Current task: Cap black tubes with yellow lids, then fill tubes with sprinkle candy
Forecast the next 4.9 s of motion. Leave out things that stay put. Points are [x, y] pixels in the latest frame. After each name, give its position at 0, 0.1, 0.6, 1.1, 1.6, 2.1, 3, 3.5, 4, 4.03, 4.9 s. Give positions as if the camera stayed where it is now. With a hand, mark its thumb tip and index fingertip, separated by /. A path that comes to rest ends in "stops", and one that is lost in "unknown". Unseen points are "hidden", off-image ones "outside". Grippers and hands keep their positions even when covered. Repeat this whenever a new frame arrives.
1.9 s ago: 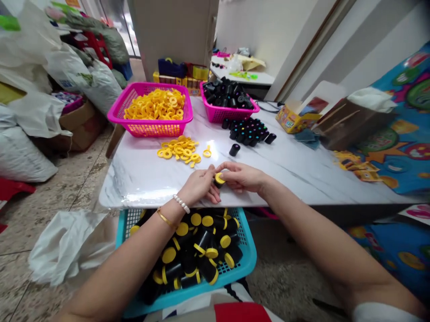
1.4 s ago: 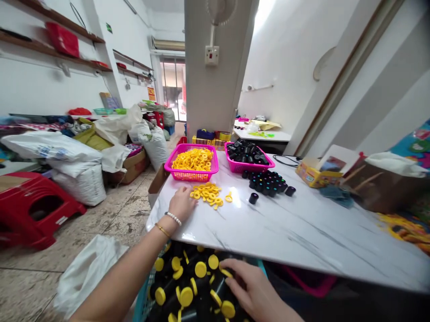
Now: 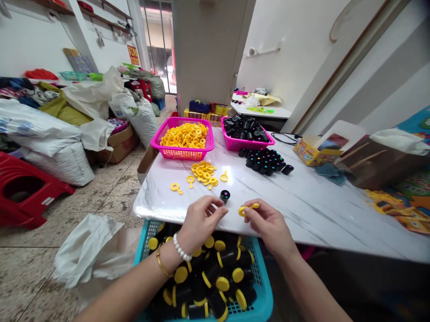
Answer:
black tube: [225, 196] [225, 196] [221, 206] [219, 208] [219, 207] [221, 208] [226, 205] [224, 211] [222, 206] [223, 209] [230, 258]
yellow lid: [246, 209] [249, 207] [227, 207] [223, 205] [224, 205] [227, 205] [228, 200] [226, 207] [225, 205] [225, 207] [230, 248]
left hand: [228, 208]/[226, 206] [228, 204]/[224, 191] [227, 213]/[226, 206] [228, 209]/[225, 211] [230, 210]/[224, 214] [231, 213]/[223, 213] [233, 205]/[233, 215] [226, 200]/[228, 211] [224, 195]/[228, 208] [223, 195]/[228, 209] [172, 199]/[172, 194]
right hand: [242, 209]/[241, 211] [245, 208]/[245, 208] [229, 202]/[229, 203] [222, 199]/[228, 203] [224, 199]/[231, 202] [224, 198]/[232, 202] [226, 205]/[227, 204] [230, 199]/[230, 202] [222, 207]/[225, 205] [222, 206]/[225, 205] [238, 262]/[222, 253]

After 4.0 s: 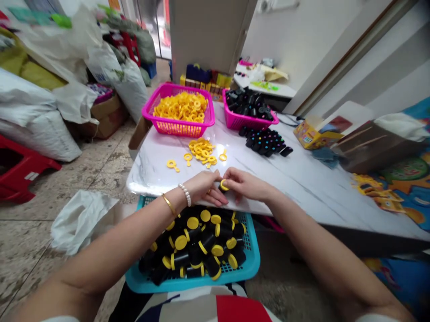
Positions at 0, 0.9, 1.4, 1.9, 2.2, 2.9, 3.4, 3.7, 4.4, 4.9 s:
black tube: [222, 188] [227, 230] hidden hidden hidden hidden hidden hidden hidden hidden
yellow lid: [224, 185] [228, 223] hidden hidden hidden hidden hidden hidden hidden hidden
yellow lid: [171, 165] [171, 165] [213, 182] [236, 186] [240, 186] [234, 169] stops
left hand: [223, 174]/[227, 187] [169, 176]/[169, 171] [208, 184]/[211, 181] [234, 184]/[229, 187] [246, 190]/[241, 184] [263, 140]/[252, 137] [263, 143]/[256, 139] [252, 134]/[250, 139] [224, 203]/[229, 176] [223, 184]/[231, 171]
right hand: [222, 185]/[224, 184] [235, 235]/[220, 228] [281, 159]/[278, 157] [263, 176]/[259, 175] [307, 148]/[303, 152] [286, 141]/[281, 146] [279, 141]/[274, 146] [278, 149]/[275, 147] [234, 173]/[238, 157] [249, 162]/[243, 156]

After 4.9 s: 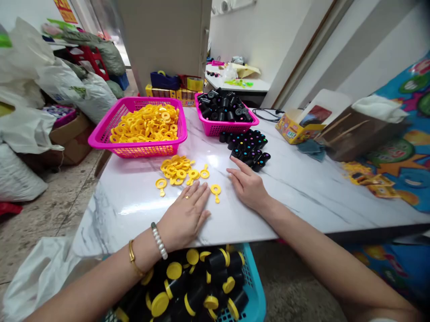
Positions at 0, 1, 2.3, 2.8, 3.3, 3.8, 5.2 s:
black tube: [246, 173] [241, 199] [230, 224] [227, 223] [225, 224] [226, 221] [225, 218]
left hand: [205, 213]/[213, 192] [228, 216]/[235, 214] [233, 232]/[230, 217] [228, 232]/[231, 219] [227, 233]/[232, 223] [227, 229]/[226, 215] [229, 227]/[226, 215]
right hand: [233, 177]/[225, 170] [245, 205]/[242, 192] [240, 184]/[239, 186] [239, 228]/[232, 228] [232, 229]/[231, 226] [238, 174]/[238, 174] [244, 184]/[241, 182]

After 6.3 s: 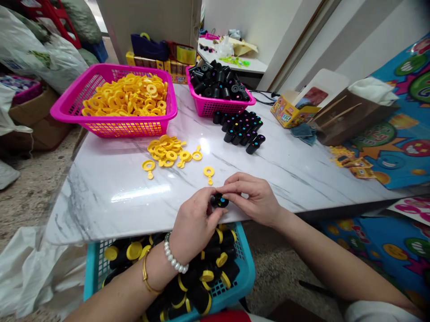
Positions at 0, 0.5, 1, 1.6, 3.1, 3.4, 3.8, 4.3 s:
yellow lid: [209, 173] [209, 173] [209, 173] [223, 187] [193, 201] [196, 200] [195, 198] [203, 201]
black tube: [220, 200] [218, 202] [193, 194] [196, 199] [188, 202] [192, 206] [191, 204] [198, 206]
left hand: [221, 209]/[221, 195] [219, 207]/[220, 195] [193, 204]/[199, 191] [198, 210]/[198, 193] [194, 210]/[197, 203] [196, 196]/[196, 203] [196, 196]/[196, 202] [197, 195]/[200, 213]
right hand: [228, 193]/[218, 190] [227, 197]/[215, 191] [222, 172]/[208, 170] [220, 192]/[219, 185] [186, 196]/[195, 194] [188, 191]/[198, 195] [199, 180]/[193, 191] [212, 196]/[202, 192]

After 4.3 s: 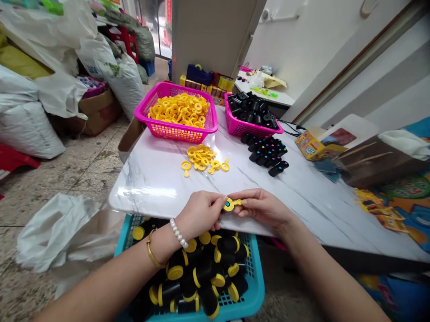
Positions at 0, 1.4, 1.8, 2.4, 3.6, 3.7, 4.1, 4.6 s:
bunch of black tubes: [268, 155] [268, 155] [268, 155] [269, 154] [264, 169] [263, 172] [257, 182] [253, 186]
left hand: [228, 198]/[226, 214] [227, 198]/[231, 194] [256, 167]/[249, 168] unknown
right hand: [239, 202]/[229, 197] [206, 270]/[199, 256] [303, 186]/[291, 181] [292, 147]/[282, 154] [278, 154]/[267, 157] [277, 156]/[266, 159] [268, 165]/[257, 167] [278, 169]/[266, 168]

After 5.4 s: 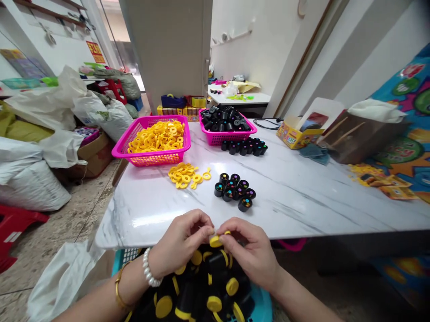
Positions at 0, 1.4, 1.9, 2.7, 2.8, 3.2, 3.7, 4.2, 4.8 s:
black tube: [207, 241] [197, 226] [198, 229] [201, 220] [202, 227] [200, 309] hidden hidden hidden
yellow lid: [216, 240] [200, 222] [202, 224] [202, 215] [204, 223] [200, 298] hidden hidden hidden
yellow lid: hidden hidden hidden hidden hidden hidden [179, 187] [225, 221] [243, 233]
black tube: [219, 189] [219, 189] [219, 189] [219, 189] [219, 189] [219, 189] [219, 189] [219, 189] [228, 196]
left hand: [211, 224]/[211, 228] [204, 229]/[203, 223] [199, 218]/[202, 223] [208, 223]/[200, 219] [209, 227]/[203, 220] [186, 242]/[184, 235] [180, 193]/[179, 192] [228, 219]/[224, 227] [232, 202]/[225, 194]
right hand: [222, 235]/[217, 233] [196, 216]/[204, 218] [199, 215]/[204, 218] [197, 208]/[200, 213] [196, 216]/[197, 217] [199, 308]/[188, 280] [229, 273]/[223, 245] [226, 234]/[224, 213] [245, 229]/[240, 224]

